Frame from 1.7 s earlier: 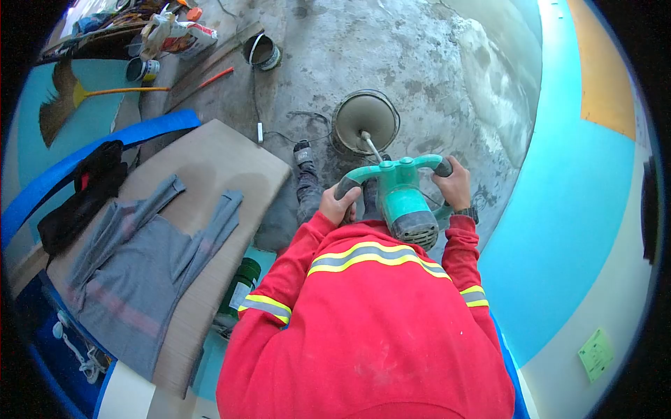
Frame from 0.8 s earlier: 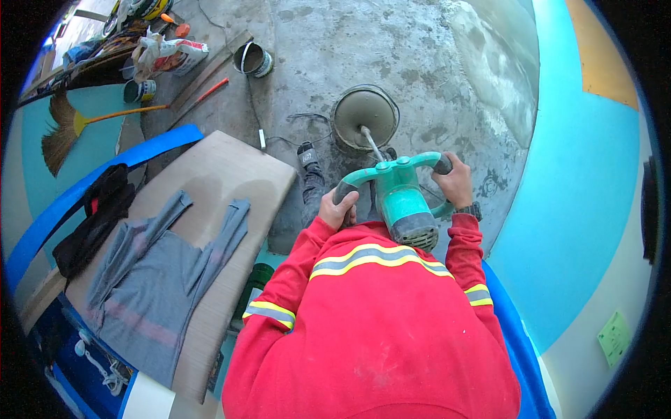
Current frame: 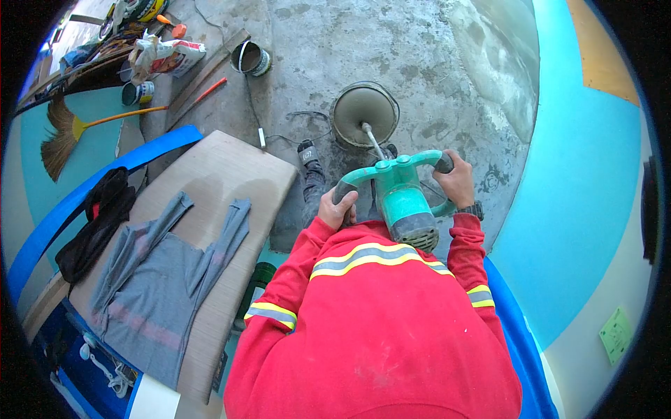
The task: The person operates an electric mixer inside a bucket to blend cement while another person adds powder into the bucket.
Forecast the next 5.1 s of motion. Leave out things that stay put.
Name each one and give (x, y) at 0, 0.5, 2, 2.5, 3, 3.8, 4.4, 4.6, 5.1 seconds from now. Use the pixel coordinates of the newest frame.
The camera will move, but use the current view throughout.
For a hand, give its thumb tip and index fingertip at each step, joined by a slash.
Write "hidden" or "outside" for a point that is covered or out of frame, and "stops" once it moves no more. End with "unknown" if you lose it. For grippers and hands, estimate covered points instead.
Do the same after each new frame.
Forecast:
left hand: (354, 194)/(353, 195) (355, 193)/(354, 195) (354, 196)/(352, 199) (346, 198)/(351, 192) (338, 192)/(352, 189) (341, 192)/(352, 182) (343, 190)/(355, 184) (342, 190)/(354, 182) (344, 184)/(353, 175)

